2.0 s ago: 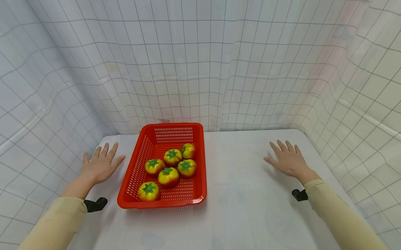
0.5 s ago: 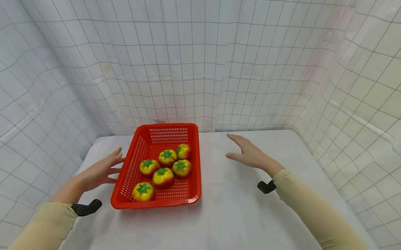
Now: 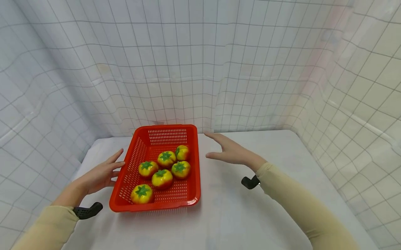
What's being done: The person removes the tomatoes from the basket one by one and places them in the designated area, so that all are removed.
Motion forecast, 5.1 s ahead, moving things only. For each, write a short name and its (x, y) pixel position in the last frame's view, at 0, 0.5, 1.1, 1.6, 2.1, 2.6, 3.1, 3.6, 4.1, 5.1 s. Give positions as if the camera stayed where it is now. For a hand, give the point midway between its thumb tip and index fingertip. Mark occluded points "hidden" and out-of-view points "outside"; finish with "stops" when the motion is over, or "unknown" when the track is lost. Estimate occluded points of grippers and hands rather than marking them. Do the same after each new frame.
yellow-red tomato: (181, 169) (181, 169) (181, 169) (181, 169) (181, 169) (180, 171) (179, 171) (179, 172) (178, 161) (219, 137)
right hand: (198, 144) (177, 149) (167, 158) (170, 163) (170, 168) (172, 172) (173, 173) (172, 174) (172, 163) (211, 139)

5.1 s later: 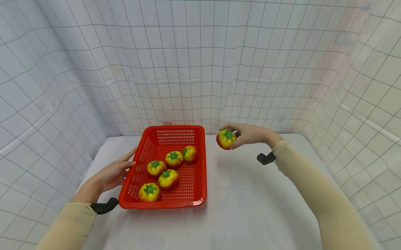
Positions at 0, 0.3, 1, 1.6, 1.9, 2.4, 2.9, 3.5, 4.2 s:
yellow-red tomato: (226, 139) (234, 142) (245, 155) (247, 162) stops
right hand: (218, 140) (226, 142) (238, 155) (240, 161) (240, 161) (240, 162) (240, 162) (240, 161) (243, 160)

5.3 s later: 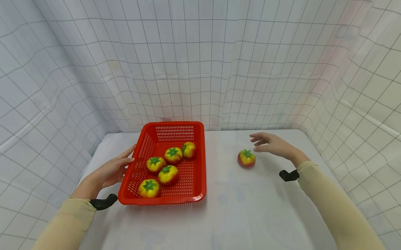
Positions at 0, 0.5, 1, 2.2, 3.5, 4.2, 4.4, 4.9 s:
right hand: (244, 143) (233, 144) (221, 142) (172, 159) (162, 168) (160, 172) (160, 174) (160, 179)

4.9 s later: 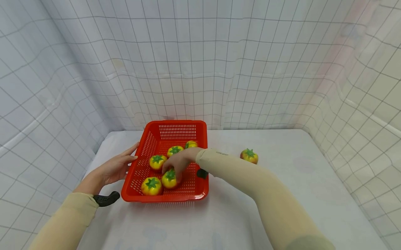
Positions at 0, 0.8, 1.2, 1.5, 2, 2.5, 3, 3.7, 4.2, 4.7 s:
yellow-red tomato: (171, 178) (182, 163) (192, 153) (202, 146) (217, 142) (235, 139) (250, 140) (263, 143) (269, 148) (271, 154)
right hand: (163, 179) (175, 163) (186, 152) (194, 147) (209, 142) (229, 138) (243, 140) (257, 143) (263, 148) (264, 154)

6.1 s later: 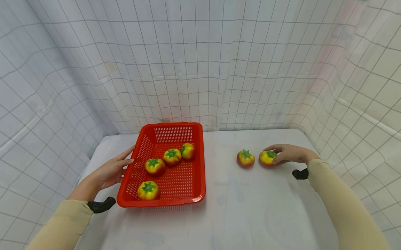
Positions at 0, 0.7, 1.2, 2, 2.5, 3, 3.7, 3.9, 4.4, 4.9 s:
right hand: (262, 157) (261, 157) (261, 156) (263, 156) (267, 153) (270, 148) (262, 137) (257, 137) (246, 137) (230, 139)

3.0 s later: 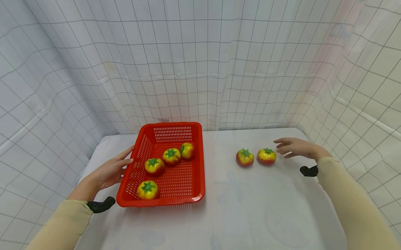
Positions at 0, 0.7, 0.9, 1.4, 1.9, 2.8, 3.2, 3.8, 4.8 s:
right hand: (269, 147) (262, 136) (257, 136) (245, 136) (230, 138) (186, 150) (169, 153) (146, 164) (143, 187)

